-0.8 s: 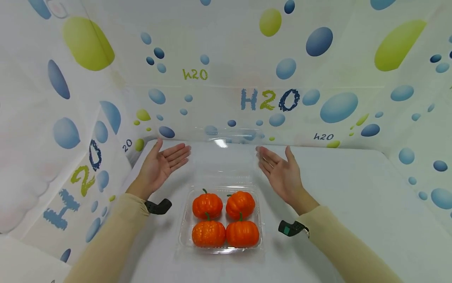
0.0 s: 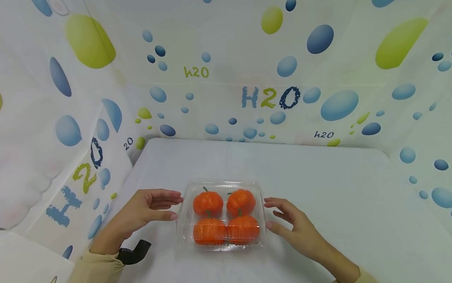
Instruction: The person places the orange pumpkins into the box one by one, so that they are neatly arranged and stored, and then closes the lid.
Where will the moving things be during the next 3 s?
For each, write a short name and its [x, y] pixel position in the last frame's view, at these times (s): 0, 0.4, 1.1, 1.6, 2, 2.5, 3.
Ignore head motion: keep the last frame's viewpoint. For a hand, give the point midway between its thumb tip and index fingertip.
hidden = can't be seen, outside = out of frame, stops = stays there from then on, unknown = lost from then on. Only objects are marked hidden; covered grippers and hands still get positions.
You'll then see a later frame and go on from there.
left hand: [173, 204] [173, 209] [174, 217] [172, 234] [172, 240] [171, 245] [170, 246]
right hand: [259, 213] [258, 219] [257, 223] [256, 234] [256, 249] [254, 255] [254, 254]

